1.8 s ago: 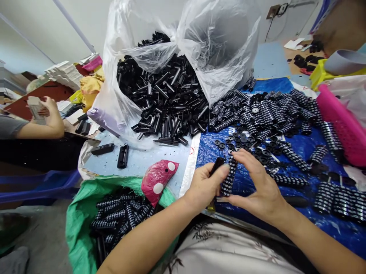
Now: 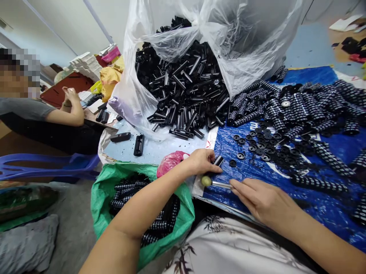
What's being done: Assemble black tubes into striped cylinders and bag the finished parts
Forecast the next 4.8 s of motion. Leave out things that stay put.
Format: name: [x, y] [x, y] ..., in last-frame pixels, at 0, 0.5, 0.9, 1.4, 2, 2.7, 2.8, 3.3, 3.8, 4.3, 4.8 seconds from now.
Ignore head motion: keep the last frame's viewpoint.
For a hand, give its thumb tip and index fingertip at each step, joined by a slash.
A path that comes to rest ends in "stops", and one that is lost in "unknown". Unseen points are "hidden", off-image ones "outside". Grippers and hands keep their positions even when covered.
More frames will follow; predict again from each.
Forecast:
small mallet with yellow tip: [252, 193] [275, 199] [274, 195] [274, 195] [274, 195] [274, 195] [274, 195] [274, 195] [279, 199] [273, 176] [272, 195]
black plastic tube: hidden hidden [184, 132] [195, 151] [234, 161] [240, 160] [245, 162] [240, 171] [218, 158] [215, 165] [208, 171]
striped cylinder: hidden hidden [257, 133] [248, 124] [281, 172] [257, 173] [255, 176] [246, 176] [216, 162] [214, 169] [207, 175]
left hand: [224, 172]/[214, 164] [178, 158]/[180, 157] [182, 136]/[183, 140] [203, 137]/[196, 140] [245, 152]/[244, 161] [243, 150]/[247, 166] [246, 153]/[249, 167] [257, 165]/[244, 164] [229, 162]/[225, 158] [227, 171]/[216, 165] [208, 180]/[206, 173]
right hand: [241, 192]/[230, 183] [257, 201]/[253, 196] [255, 135]/[251, 134] [248, 129]/[246, 130] [286, 144]/[260, 149] [248, 189]/[273, 153] [246, 191]/[271, 157] [241, 187]/[258, 157] [260, 196]/[256, 187] [255, 174]/[248, 165] [250, 198]/[246, 194]

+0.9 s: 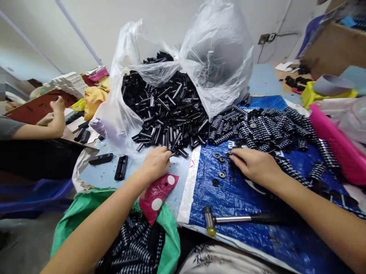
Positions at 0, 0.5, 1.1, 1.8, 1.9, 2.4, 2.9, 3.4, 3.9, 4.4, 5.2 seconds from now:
small mallet with yellow tip: [254, 218] [254, 218] [254, 218] [254, 218] [254, 218] [254, 218] [261, 222] [251, 199] [254, 219] [253, 217] [258, 216]
black plastic tube: [169, 155] [179, 177] [215, 186] [220, 185] [224, 187] [221, 197] [202, 182] [200, 188] [193, 197] hidden hidden
striped cylinder: [234, 155] [226, 147] [256, 195] [235, 199] [233, 202] [227, 202] [200, 187] [200, 193] [192, 202] hidden hidden
black plastic tube: hidden hidden hidden hidden hidden hidden hidden hidden hidden [163, 147] [181, 164]
left hand: [167, 159]/[168, 163] [184, 164]/[180, 165] [224, 177]/[224, 185] [221, 177]/[228, 191] [224, 179]/[229, 191] [234, 191]/[225, 188] [212, 186]/[209, 182] [212, 194]/[201, 188] [193, 206]/[191, 200] [169, 154]/[171, 153] [187, 156]/[186, 157]
right hand: [232, 157]/[230, 156] [226, 152]/[225, 152] [256, 169]/[237, 172] [230, 216]/[245, 180] [229, 218]/[243, 184] [225, 213]/[234, 183] [244, 220]/[239, 211] [236, 197]/[229, 189] [235, 224]/[231, 219] [243, 207]/[238, 201] [260, 146]/[261, 143]

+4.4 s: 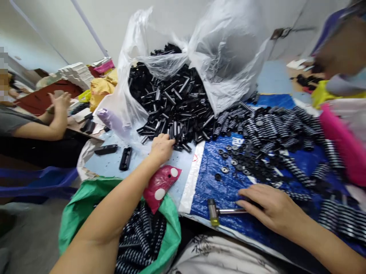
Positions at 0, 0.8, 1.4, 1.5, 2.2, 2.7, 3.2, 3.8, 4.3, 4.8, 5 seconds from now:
small mallet with yellow tip: [254, 210] [260, 209] [260, 209] [260, 209] [260, 209] [260, 209] [254, 195] [247, 214] [252, 210] stops
black plastic tube: [168, 140] [187, 156] [228, 180] [232, 182] [234, 177] [215, 176] [204, 181] [199, 182] hidden hidden hidden
striped cylinder: hidden [262, 141] [266, 190] [263, 189] [240, 189] [214, 184] [203, 186] [198, 186] hidden hidden hidden
striped cylinder: hidden hidden hidden hidden hidden hidden hidden hidden hidden [256, 126] [263, 131]
left hand: [173, 147]/[176, 146] [193, 147]/[191, 149] [244, 177]/[238, 183] [257, 185]/[245, 186] [237, 172]/[242, 183] [226, 179]/[221, 175] [213, 189]/[208, 184] [203, 187]/[200, 180] [189, 149]/[191, 150] stops
right hand: [245, 200]/[241, 195] [268, 141]/[268, 139] [269, 165]/[248, 167] [270, 164]/[250, 168] [234, 207]/[255, 175] [234, 213]/[241, 182] [243, 190]/[237, 184] [233, 217]/[226, 210] [245, 201]/[239, 193] [251, 133]/[257, 128] [254, 133]/[260, 126]

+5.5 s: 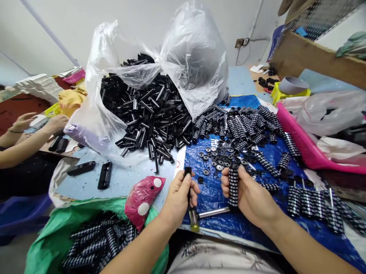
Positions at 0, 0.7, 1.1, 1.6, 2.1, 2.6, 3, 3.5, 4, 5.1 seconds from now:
small mallet with yellow tip: [232, 209] [232, 209] [232, 209] [232, 209] [243, 198] [216, 215] [232, 215] [231, 211] stops
black plastic tube: [188, 185] [204, 188] [208, 188] [205, 200] [188, 191] [188, 192] [132, 239] hidden hidden hidden
striped cylinder: [233, 187] [216, 184] [214, 201] [211, 201] [187, 195] [187, 196] [131, 245] hidden hidden hidden
black plastic tube: hidden hidden hidden hidden hidden hidden hidden [150, 163] [163, 168] [216, 186]
striped cylinder: hidden hidden hidden hidden hidden hidden hidden hidden [241, 131] [226, 183]
left hand: [193, 173]/[195, 177] [226, 194]/[218, 195] [210, 181]/[215, 191] [212, 190]/[209, 188] [194, 197]/[189, 193] [196, 198]/[187, 191] [147, 223]/[148, 216] [157, 164]/[155, 166] [167, 163]/[163, 169] [234, 193]/[226, 188]
right hand: [239, 164]/[223, 172] [216, 212]/[225, 166] [211, 217]/[223, 185] [210, 222]/[218, 182] [231, 198]/[223, 191] [210, 216]/[203, 209] [224, 218]/[221, 212] [233, 168]/[231, 165] [234, 136]/[239, 129] [233, 171]/[216, 168]

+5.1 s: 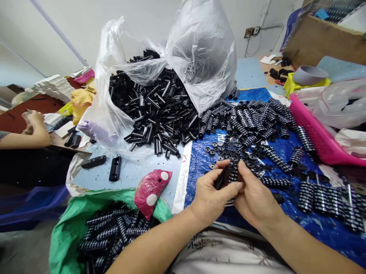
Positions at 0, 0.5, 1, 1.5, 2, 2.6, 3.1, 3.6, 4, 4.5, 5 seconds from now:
small mallet with yellow tip: [240, 202] [240, 202] [240, 202] [243, 202] [238, 195] [239, 205] [240, 203] stops
black plastic tube: [222, 178] [214, 176] [214, 192] [189, 178] [189, 185] hidden hidden hidden hidden hidden hidden
striped cylinder: [233, 175] [224, 190] [220, 192] [188, 182] [188, 191] hidden hidden hidden hidden hidden hidden
black plastic tube: hidden hidden hidden hidden hidden hidden [168, 146] [182, 164] [199, 177] [218, 176] [212, 177]
striped cylinder: hidden hidden hidden hidden hidden hidden hidden [241, 127] [239, 179] [229, 175] [223, 189]
left hand: [241, 185]/[232, 180] [214, 171]/[222, 184] [220, 181]/[221, 183] [196, 180]/[195, 178] [199, 189]/[190, 183] [160, 200]/[162, 194] [168, 150]/[169, 153] [186, 160]/[183, 158] [205, 169]/[205, 172] [235, 182]/[229, 180] [212, 170]/[219, 181]
right hand: [240, 163]/[223, 161] [219, 205]/[231, 171] [217, 210]/[225, 172] [233, 202]/[228, 196] [221, 192]/[212, 185] [230, 209]/[226, 205] [247, 137]/[247, 134] [239, 130]/[241, 126] [237, 157]/[226, 165] [235, 166]/[221, 159] [220, 206]/[232, 173]

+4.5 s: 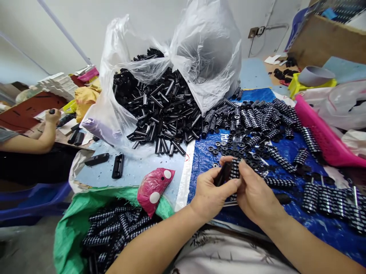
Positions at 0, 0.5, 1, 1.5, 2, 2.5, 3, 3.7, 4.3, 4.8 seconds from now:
small mallet with yellow tip: [245, 201] [245, 201] [245, 201] [245, 201] [249, 186] [229, 205] [240, 204] [240, 197] stops
black plastic tube: [223, 174] [217, 175] [220, 190] [213, 184] [196, 181] [196, 181] hidden hidden hidden hidden
striped cylinder: [234, 174] [228, 188] [226, 191] [217, 191] [196, 185] [195, 186] hidden hidden hidden hidden
black plastic tube: hidden hidden hidden hidden hidden hidden hidden [157, 141] [177, 149] [204, 174]
striped cylinder: hidden hidden hidden hidden hidden hidden hidden [266, 121] [254, 169] [247, 182]
left hand: [241, 181]/[234, 179] [217, 168]/[224, 180] [227, 182]/[225, 183] [220, 179]/[217, 179] [203, 186]/[196, 183] [204, 186]/[195, 180] [156, 166]/[156, 170] [158, 143]/[159, 142] [177, 150]/[170, 149] [213, 169]/[211, 172]
right hand: [240, 165]/[226, 158] [224, 204]/[238, 171] [225, 209]/[237, 173] [224, 212]/[231, 174] [238, 184]/[231, 177] [220, 205]/[214, 200] [232, 208]/[229, 204] [260, 122]/[268, 117] [261, 154]/[242, 160] [250, 158]/[232, 161]

